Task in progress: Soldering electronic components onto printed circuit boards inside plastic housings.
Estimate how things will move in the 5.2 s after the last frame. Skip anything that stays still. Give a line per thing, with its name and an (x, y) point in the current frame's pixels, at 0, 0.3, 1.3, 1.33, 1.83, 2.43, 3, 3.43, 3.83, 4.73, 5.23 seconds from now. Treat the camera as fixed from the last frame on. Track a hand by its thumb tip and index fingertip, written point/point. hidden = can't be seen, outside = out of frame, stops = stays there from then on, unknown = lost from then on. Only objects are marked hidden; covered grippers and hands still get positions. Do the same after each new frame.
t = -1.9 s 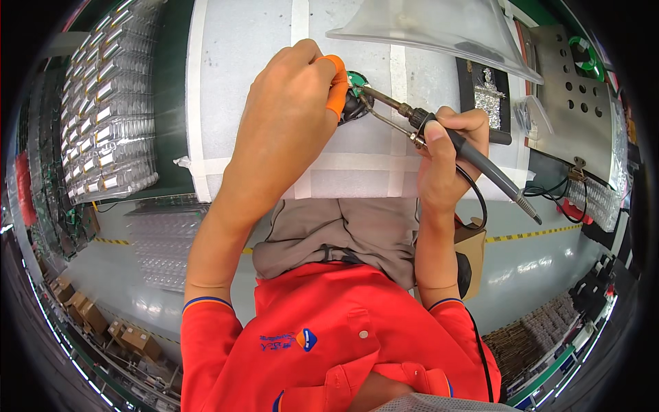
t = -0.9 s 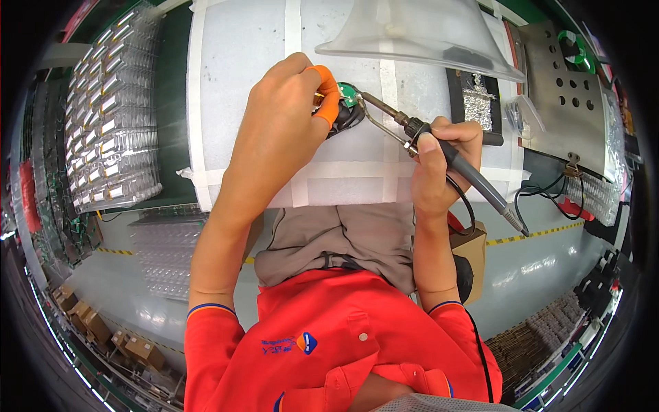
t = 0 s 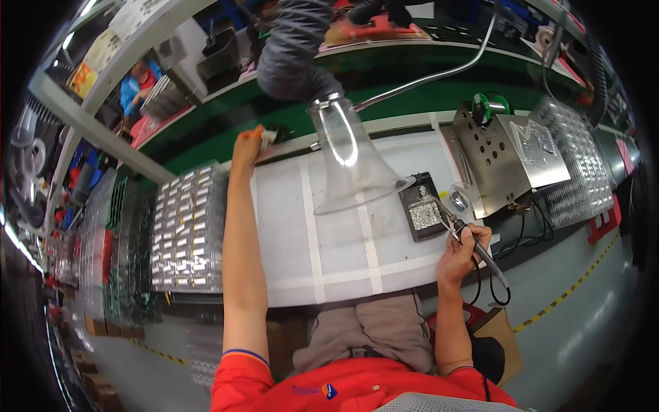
black plastic housing with green circuit board: (276, 135) (251, 111) stops
left hand: (261, 133)/(264, 136) (280, 140)/(273, 135) (278, 115)/(267, 115) (278, 116)/(266, 116) (276, 115)/(265, 114) (279, 116)/(270, 113) (278, 119)/(273, 116) (177, 91)/(180, 89) (115, 351)/(177, 312) (140, 350)/(184, 297) (151, 101)/(155, 79)

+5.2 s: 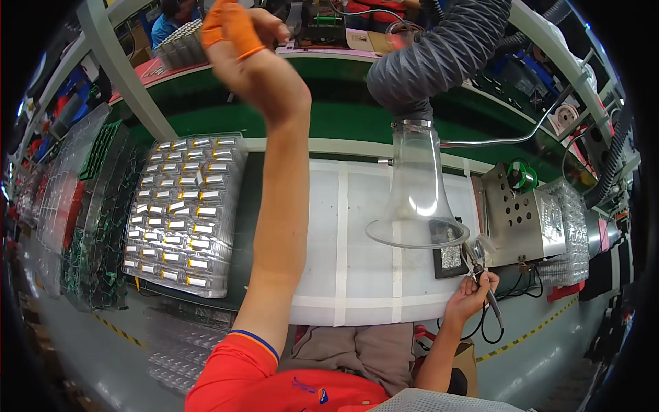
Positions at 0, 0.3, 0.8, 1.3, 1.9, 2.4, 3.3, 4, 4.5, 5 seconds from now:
left hand: (235, 20)/outside (336, 86)/(322, 81) (339, 109)/(332, 101) (341, 112)/(336, 104) (341, 112)/(336, 103) (340, 112)/(336, 104) (341, 113)/(338, 106) stops

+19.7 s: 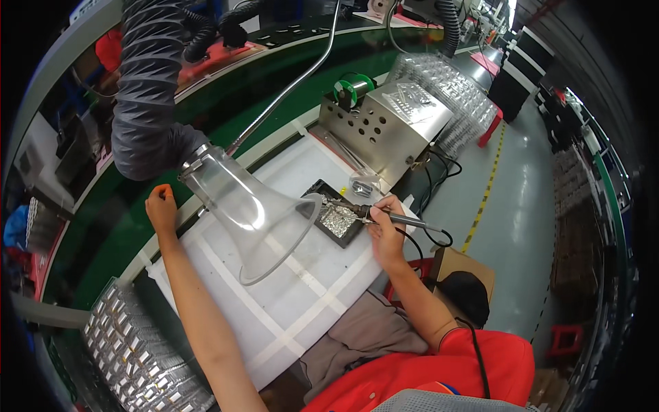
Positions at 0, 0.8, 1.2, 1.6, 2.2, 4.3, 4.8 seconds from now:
soldering iron with grey handle: (383, 215) (395, 211) (397, 209) stops
right hand: (373, 209)/(380, 208) (387, 200)/(388, 204) (389, 197)/(390, 204) stops

